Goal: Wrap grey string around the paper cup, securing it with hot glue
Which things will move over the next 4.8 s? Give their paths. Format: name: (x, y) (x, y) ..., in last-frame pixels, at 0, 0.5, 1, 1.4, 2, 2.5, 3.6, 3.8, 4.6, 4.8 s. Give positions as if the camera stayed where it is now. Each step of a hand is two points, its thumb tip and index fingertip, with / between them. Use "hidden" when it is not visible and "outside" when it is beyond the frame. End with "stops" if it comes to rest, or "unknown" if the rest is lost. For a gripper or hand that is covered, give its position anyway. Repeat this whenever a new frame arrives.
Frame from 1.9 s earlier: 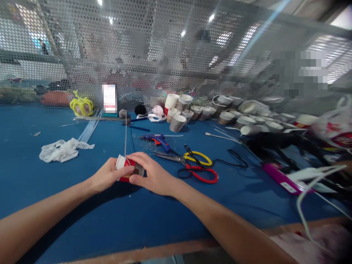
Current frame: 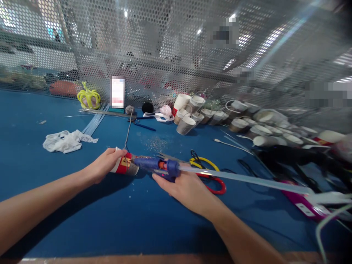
blue hot glue gun: (158, 166) (156, 173) (154, 179) (155, 177) (156, 176) (157, 175) (159, 170) (157, 176) (160, 162) (159, 159)
right hand: (157, 175)/(155, 174) (157, 177)/(163, 183) (159, 185)/(159, 187) (159, 184)/(160, 187) (160, 182)/(161, 185) (159, 180)/(163, 186) (160, 176)/(166, 183) (160, 181)/(164, 187) (161, 169)/(161, 173) (161, 168)/(168, 180)

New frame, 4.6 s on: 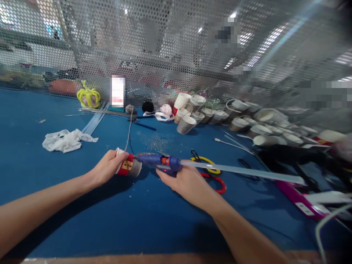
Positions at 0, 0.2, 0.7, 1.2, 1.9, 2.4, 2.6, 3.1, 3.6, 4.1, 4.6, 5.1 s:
red and white paper cup partly wrapped in string: (128, 165) (128, 165) (129, 166) (130, 167) (130, 167) (129, 165) (129, 165) (129, 165) (131, 165) (132, 167) (134, 170) (132, 170)
blue hot glue gun: (160, 162) (160, 159) (162, 158) (165, 159) (165, 159) (163, 167) (161, 171) (157, 176) (173, 136) (161, 135) (173, 140) (173, 140)
grey string: (129, 133) (129, 133) (129, 133) (129, 133) (129, 133) (129, 133) (129, 133) (129, 133) (129, 133) (129, 133) (131, 135) (145, 136)
left hand: (130, 154)/(132, 165) (130, 154)/(130, 166) (131, 157)/(126, 170) (131, 160)/(128, 173) (131, 160)/(125, 173) (131, 157)/(133, 167) (132, 156)/(134, 167) (130, 155)/(131, 166) (130, 156)/(130, 168) (133, 160)/(133, 172) (133, 163)/(131, 176) (133, 159)/(132, 166)
right hand: (161, 168)/(162, 173) (161, 168)/(169, 180) (160, 167)/(165, 177) (162, 168)/(167, 177) (162, 169)/(168, 179) (164, 178)/(168, 181) (163, 180)/(170, 185) (160, 183)/(165, 188) (170, 141)/(171, 148) (161, 135)/(166, 144) (125, 147)/(124, 155) (143, 138)/(142, 143)

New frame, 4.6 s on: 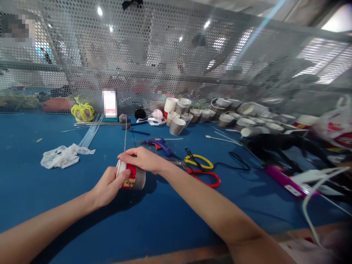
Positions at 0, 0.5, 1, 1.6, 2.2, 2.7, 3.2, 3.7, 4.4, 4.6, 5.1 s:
grey string: (125, 143) (139, 142) (140, 143) (138, 145) (137, 145) (134, 145) (132, 144) (131, 144) (126, 141) stops
left hand: (129, 170)/(129, 183) (129, 166)/(129, 172) (131, 170)/(131, 176) (133, 172)/(135, 181) (132, 174)/(130, 187) (130, 178)/(127, 191) (130, 180)/(124, 192) (129, 181)/(126, 195) (129, 165)/(132, 174) (129, 165)/(129, 175) (130, 169)/(124, 181)
right hand: (120, 155)/(120, 163) (135, 145)/(135, 149) (135, 144)/(138, 150) (135, 148)/(139, 155) (134, 153)/(138, 160) (131, 160)/(137, 167) (130, 162)/(137, 167) (128, 162)/(134, 167) (135, 180)/(133, 160) (132, 178)/(129, 160) (144, 154)/(128, 165)

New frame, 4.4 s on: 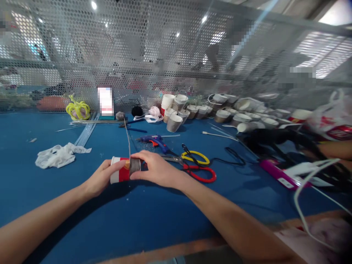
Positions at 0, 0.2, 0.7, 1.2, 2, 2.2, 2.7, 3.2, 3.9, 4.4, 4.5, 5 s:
blue hot glue gun: (155, 141) (155, 141) (155, 141) (154, 140) (157, 140) (156, 141) (154, 156) (153, 160) (152, 162) (151, 164) stops
left hand: (126, 163)/(129, 172) (126, 163)/(125, 173) (127, 166)/(121, 179) (125, 164)/(119, 176) (124, 165)/(117, 176) (123, 166)/(116, 177) (123, 165)/(117, 176) (123, 164)/(118, 176) (123, 164)/(121, 175) stops
right hand: (131, 178)/(129, 158) (128, 176)/(126, 158) (140, 151)/(124, 163) (157, 143)/(158, 141) (156, 156)/(151, 153) (156, 157)/(150, 157) (152, 165)/(159, 174) (153, 168)/(160, 177) (154, 170)/(158, 175) (154, 172)/(151, 172) (154, 172)/(151, 172) (155, 174)/(153, 175)

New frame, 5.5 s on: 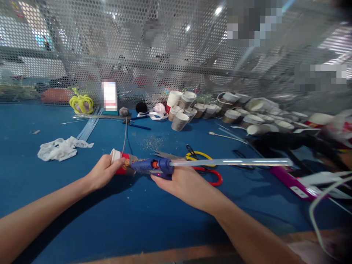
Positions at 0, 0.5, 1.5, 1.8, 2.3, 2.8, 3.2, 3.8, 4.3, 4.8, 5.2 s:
blue hot glue gun: (153, 166) (153, 166) (154, 156) (154, 156) (156, 157) (155, 155) (156, 157) (155, 159) (152, 167) (154, 156) (152, 152)
left hand: (126, 158)/(126, 170) (126, 158)/(121, 171) (126, 162)/(119, 173) (125, 161)/(119, 172) (125, 162)/(118, 173) (125, 164)/(119, 175) (125, 162)/(118, 173) (125, 160)/(117, 171) (125, 158)/(121, 170) (125, 161)/(117, 172) (126, 163)/(119, 174)
right hand: (157, 175)/(157, 177) (157, 175)/(155, 176) (155, 164)/(163, 174) (155, 164)/(162, 174) (155, 165)/(162, 174) (154, 164)/(162, 173) (156, 166)/(165, 174) (156, 168)/(160, 174) (156, 175)/(154, 176) (154, 164)/(163, 173) (151, 161)/(158, 169)

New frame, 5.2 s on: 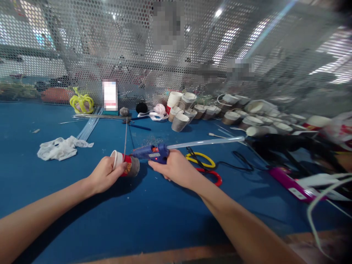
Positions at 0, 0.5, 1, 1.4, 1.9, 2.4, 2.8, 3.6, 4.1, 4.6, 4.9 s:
red and white paper cup partly wrapped in string: (125, 165) (125, 163) (125, 163) (125, 163) (125, 164) (128, 168) (131, 173) (131, 177) stops
blue hot glue gun: (152, 153) (155, 158) (153, 165) (161, 152) (162, 132) (162, 139) stops
grey string: (125, 135) (125, 135) (125, 135) (125, 135) (125, 135) (125, 135) (134, 140) (142, 140) (136, 143) (132, 143) (132, 143)
left hand: (126, 163)/(119, 174) (125, 160)/(115, 171) (125, 158)/(120, 170) (124, 158)/(116, 169) (126, 162)/(119, 173) (128, 168)/(123, 180) (129, 168)/(121, 180) (131, 171)/(125, 185) (130, 176)/(123, 191) (129, 181)/(120, 196) (129, 183)/(121, 196)
right hand: (151, 162)/(158, 170) (156, 167)/(162, 174) (156, 174)/(153, 173) (158, 165)/(162, 167) (162, 135)/(165, 142) (138, 141)/(140, 150) (132, 147)/(132, 153) (138, 145)/(140, 151) (134, 152)/(138, 158) (131, 157)/(136, 162) (132, 157)/(136, 162)

